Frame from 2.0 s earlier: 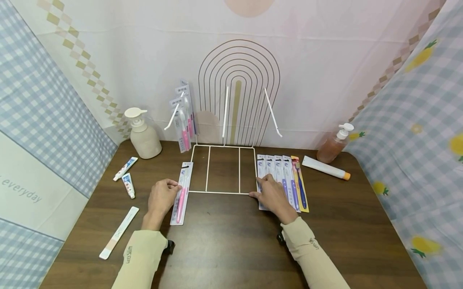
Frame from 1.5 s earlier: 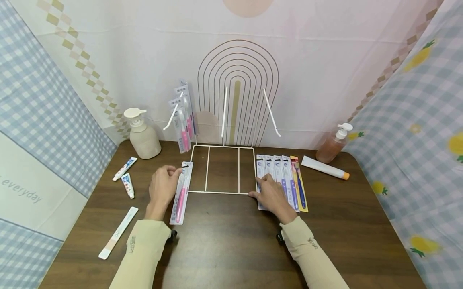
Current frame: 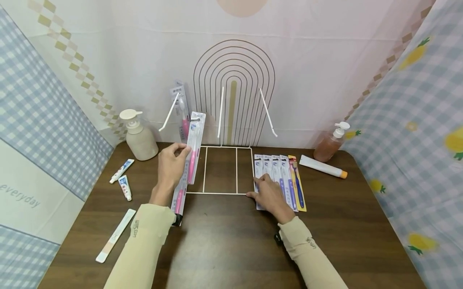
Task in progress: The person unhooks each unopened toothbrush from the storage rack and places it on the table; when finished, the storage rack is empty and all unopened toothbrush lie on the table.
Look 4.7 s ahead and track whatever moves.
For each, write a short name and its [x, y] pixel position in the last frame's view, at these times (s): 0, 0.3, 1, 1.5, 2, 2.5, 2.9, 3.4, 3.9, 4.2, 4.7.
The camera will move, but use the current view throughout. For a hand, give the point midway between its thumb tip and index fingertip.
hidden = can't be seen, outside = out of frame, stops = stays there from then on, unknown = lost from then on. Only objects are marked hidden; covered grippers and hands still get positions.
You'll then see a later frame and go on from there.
pink toothbrush in pack: [194, 149] [191, 164] [173, 186] [172, 190] [172, 192] stops
pink toothbrush in pack: [182, 113] [182, 113] [182, 113] [182, 113] [182, 113] [182, 113] [182, 113] [182, 113] [184, 113] [185, 114] [190, 129]
left hand: [191, 147] [189, 160] [172, 178] [172, 184] [171, 187] [171, 188] [172, 180] [178, 129] [183, 116] [184, 117] [189, 127]

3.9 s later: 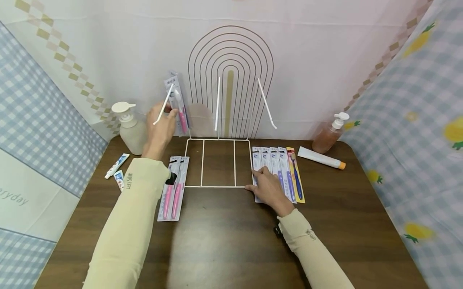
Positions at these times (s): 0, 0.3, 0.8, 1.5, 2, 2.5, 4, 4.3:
pink toothbrush in pack: [179, 106] [180, 107] [186, 123] [169, 160] [161, 180] [161, 189] stops
left hand: [178, 109] [180, 110] [185, 120] [170, 149] [161, 167] [161, 175] [169, 135] [174, 105]

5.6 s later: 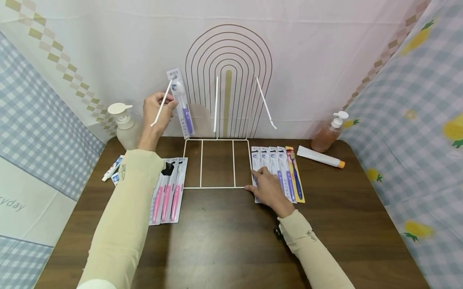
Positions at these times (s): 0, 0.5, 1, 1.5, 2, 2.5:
purple toothbrush in pack: [182, 104] [189, 126] [168, 160] [149, 182] [149, 189] [150, 190]
left hand: [179, 101] [185, 118] [168, 147] [148, 166] [149, 175] [149, 176]

